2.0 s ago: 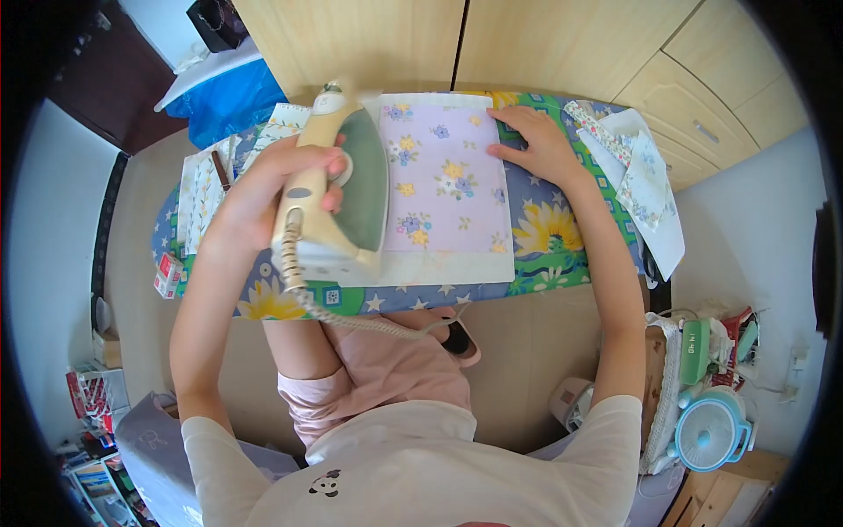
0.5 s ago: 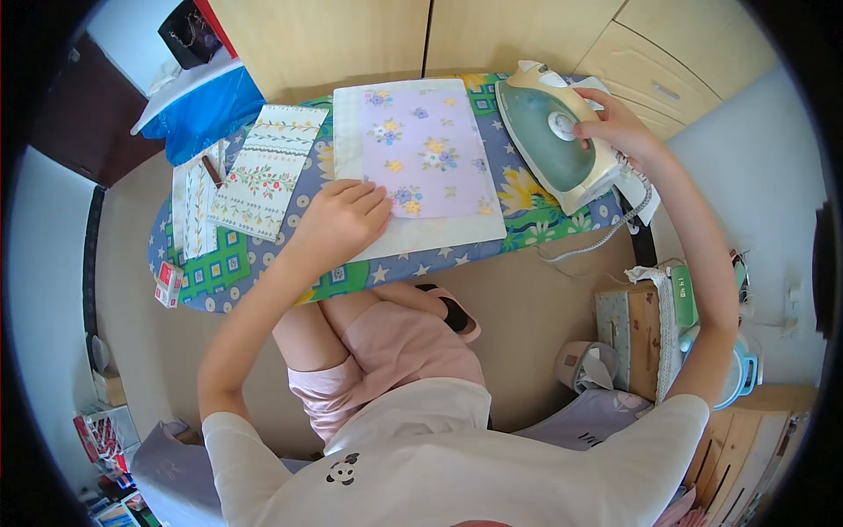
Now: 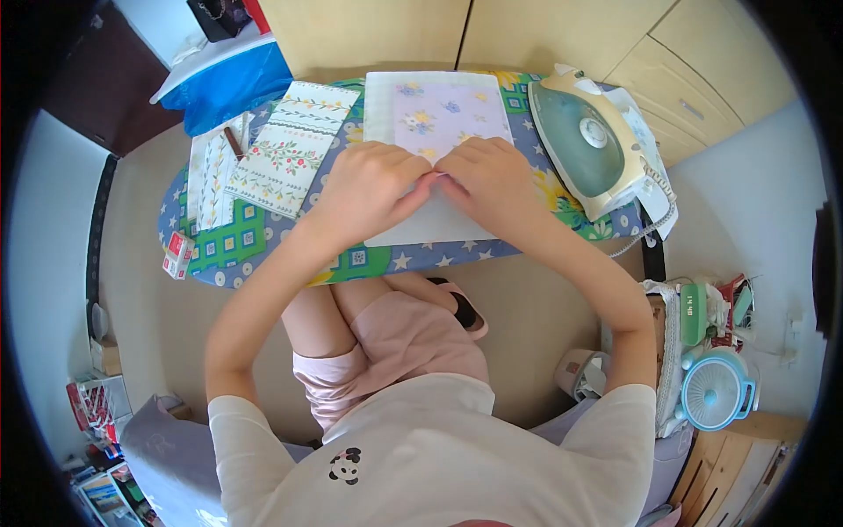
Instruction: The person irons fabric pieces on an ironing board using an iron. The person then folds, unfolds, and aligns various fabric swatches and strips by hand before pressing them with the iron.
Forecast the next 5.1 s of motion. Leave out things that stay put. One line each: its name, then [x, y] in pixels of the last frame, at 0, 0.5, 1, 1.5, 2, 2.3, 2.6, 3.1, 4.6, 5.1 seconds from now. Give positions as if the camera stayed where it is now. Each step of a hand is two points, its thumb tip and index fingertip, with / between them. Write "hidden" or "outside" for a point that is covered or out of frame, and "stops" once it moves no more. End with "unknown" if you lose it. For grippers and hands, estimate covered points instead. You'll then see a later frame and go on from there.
lilac floral fabric piece: [445, 125] [492, 150] [427, 112] [309, 84] [303, 150] [303, 150] [295, 151] [278, 155] [278, 155] [297, 142]
pale green gingham fabric panel: [428, 227] [428, 227] [428, 227] [428, 227] [428, 227] [433, 152] [466, 137] [471, 143] [459, 165] [458, 166]
left hand: [413, 185]/[415, 172] [392, 149]/[396, 138] [333, 95]/[342, 83] [213, 121]/[219, 104] [288, 222]/[301, 200] [321, 225]/[332, 205] [311, 207]/[314, 181] [391, 142]/[406, 123] [451, 302]/[464, 292] [319, 183]/[335, 156]
right hand: [444, 186]/[442, 167] [575, 97]/[567, 95] [532, 85]/[520, 76] [404, 80]/[402, 67] [430, 255]/[419, 233] [429, 228]/[417, 206] [546, 164]/[545, 148] [588, 185]/[582, 173] [416, 77]/[411, 77] [418, 86]/[415, 81]

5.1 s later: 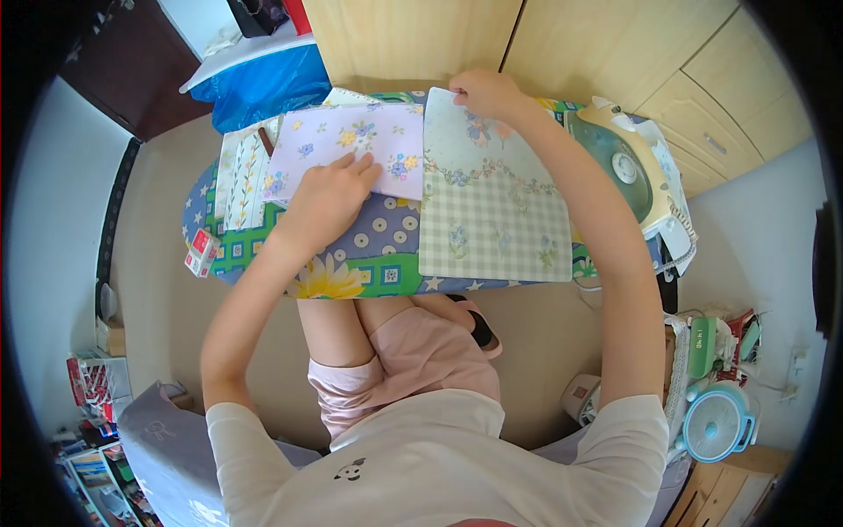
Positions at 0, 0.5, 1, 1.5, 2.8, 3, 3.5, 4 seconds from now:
lilac floral fabric piece: [348, 149] [340, 113] [428, 137] [477, 237] [489, 231] stops
pale green gingham fabric panel: [494, 187] [480, 135] stops
left hand: [356, 191]/[375, 166] [302, 110]/[305, 105] [307, 161]/[307, 152] [402, 195]/[397, 169] [421, 199]/[428, 182] [420, 207]/[428, 190] [423, 229]/[431, 175] [416, 246]/[432, 208]
right hand: [458, 103]/[455, 98] [410, 42]/[411, 31] [477, 87]/[478, 65] [540, 222]/[565, 182] [560, 244]/[562, 220] stops

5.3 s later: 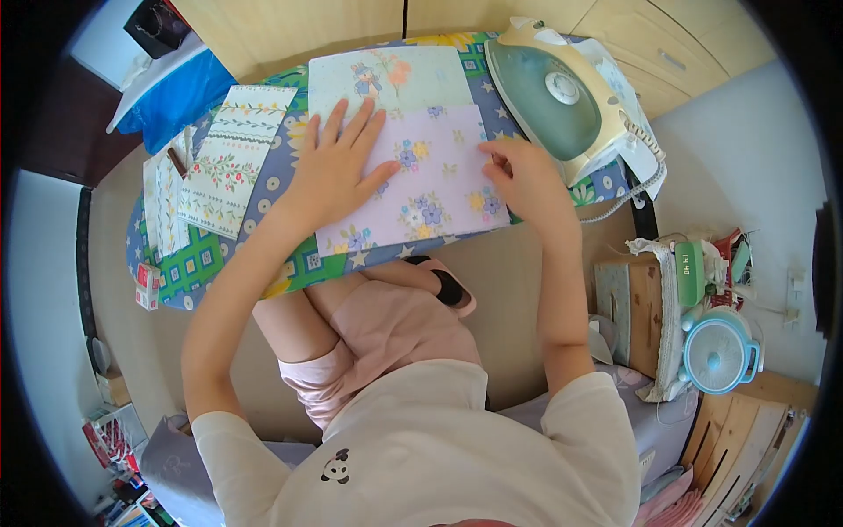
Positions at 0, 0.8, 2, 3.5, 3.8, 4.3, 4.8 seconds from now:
lilac floral fabric piece: [415, 178] [387, 188] stops
wide white fabric with vine stripes and red flowers: [234, 158] [234, 158] [234, 158] [240, 155] [218, 138] [187, 160] [226, 112]
left hand: [385, 166]/[377, 114] [408, 178]/[403, 123] [384, 172]/[386, 122] [215, 179]/[193, 154] [205, 181]/[183, 143] [160, 87]/[161, 68] [117, 93]/[135, 75]
right hand: [491, 168]/[486, 150] [428, 152]/[422, 122] [395, 161]/[397, 115] [275, 113]/[292, 83] [241, 85]/[248, 72] [168, 99]/[178, 84] [337, 55]/[343, 48]

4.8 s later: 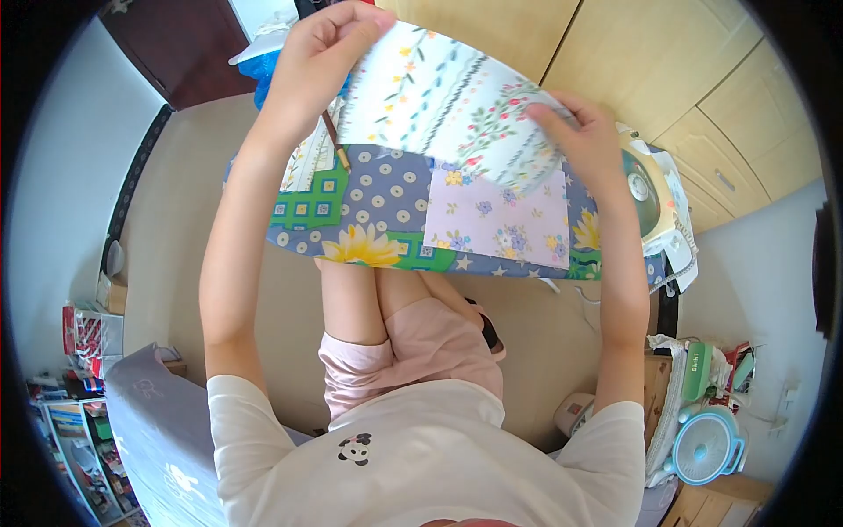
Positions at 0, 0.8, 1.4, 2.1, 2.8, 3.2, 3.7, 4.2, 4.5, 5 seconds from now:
wide white fabric with vine stripes and red flowers: [450, 105] [547, 165] [550, 141] [511, 183] [510, 208] [506, 210] [502, 212] [501, 214] [501, 215] [493, 219]
left hand: [373, 31]/[381, 28] [359, 134]/[359, 100] [514, 174]/[516, 118] [467, 143]/[469, 141] [450, 178]/[461, 174] [449, 195]/[456, 170] [447, 196]/[448, 166] [443, 202]/[445, 170] stops
right hand: [529, 111]/[526, 107] [589, 123]/[577, 115] [573, 104]/[567, 100] [579, 155]/[573, 148] [562, 210]/[558, 198] [561, 218]/[572, 189] [561, 224]/[558, 215] [559, 227]/[557, 217] [557, 229]/[557, 218] [554, 232]/[556, 218]

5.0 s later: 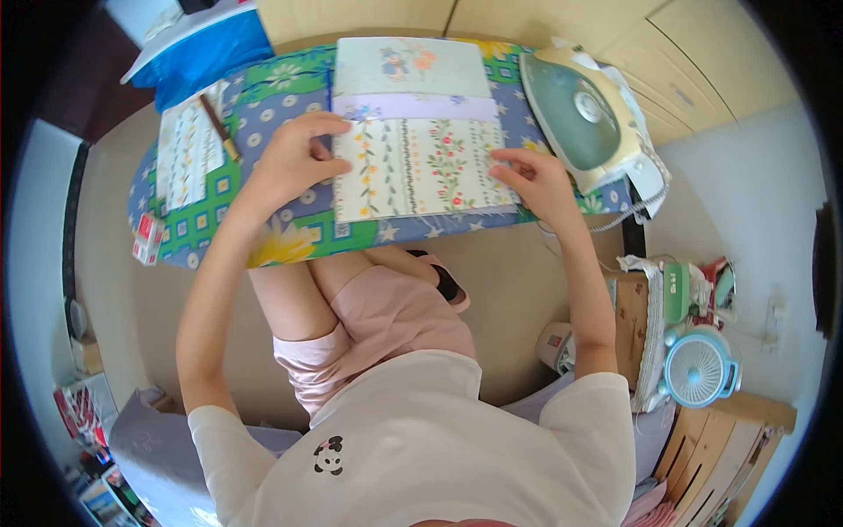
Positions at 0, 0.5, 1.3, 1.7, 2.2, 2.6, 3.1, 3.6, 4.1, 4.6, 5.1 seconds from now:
lilac floral fabric piece: [414, 107] [414, 107] [414, 107] [414, 107] [414, 107] [414, 107] [414, 107] [414, 107] [316, 133] [308, 133] [308, 133]
pale green gingham fabric panel: [411, 67] [411, 67] [411, 67] [411, 67] [411, 67] [411, 67] [411, 67] [411, 67] [332, 83] [305, 89] [305, 89]
wide white fabric with vine stripes and red flowers: [421, 167] [415, 171] [418, 170] [414, 186] [414, 186] [414, 186] [414, 186] [414, 186] [340, 197] [314, 176] [314, 176]
narrow white fabric strip with yellow vine print: [187, 158] [187, 158] [187, 158] [187, 158] [187, 158] [187, 158] [187, 158] [193, 163] [135, 158] [237, 187] [295, 225]
left hand: [343, 168]/[348, 132] [346, 168]/[349, 130] [341, 171]/[348, 133] [414, 172]/[415, 126] [421, 184]/[426, 128] [425, 191]/[422, 135] [295, 110]/[289, 79] [194, 136]/[177, 139] [140, 137]/[137, 120] [207, 192]/[228, 135] [235, 237]/[234, 189]
right hand: [493, 173]/[492, 156] [491, 179]/[494, 160] [492, 182]/[497, 160] [452, 155]/[455, 122] [434, 171]/[440, 127] [427, 143]/[419, 105] [420, 155]/[397, 112] [391, 158]/[377, 115] [338, 167]/[326, 123] [273, 147]/[255, 131] [382, 193]/[366, 144]

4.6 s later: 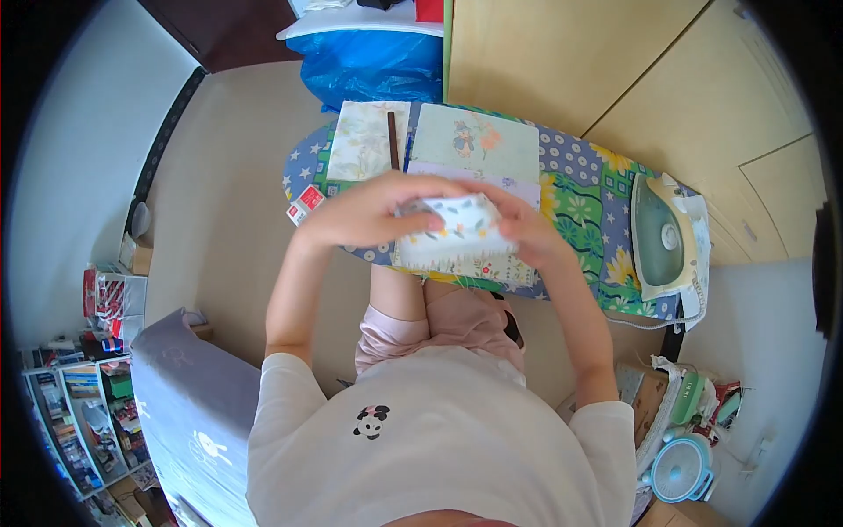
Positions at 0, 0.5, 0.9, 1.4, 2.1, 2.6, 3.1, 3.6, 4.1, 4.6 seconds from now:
narrow white fabric strip with yellow vine print: [454, 229] [466, 263] [496, 272] [521, 271] [561, 294] [562, 294] [528, 290] [501, 289] [466, 248] [466, 244]
left hand: [439, 226]/[465, 194] [417, 251]/[427, 215] [450, 269]/[462, 237] [483, 248]/[493, 234] [561, 295]/[564, 288] [566, 287]/[571, 278] [539, 284]/[545, 280] [482, 281]/[488, 278] [412, 224]/[406, 225] [406, 217]/[396, 226]
right hand: [495, 220]/[462, 184] [531, 265]/[533, 230] [549, 287]/[554, 258] [573, 295]/[573, 285] [585, 296]/[584, 289] [595, 286]/[593, 282] [572, 280]/[573, 275] [555, 268]/[554, 266] [525, 243]/[527, 240] [528, 241]/[532, 241]

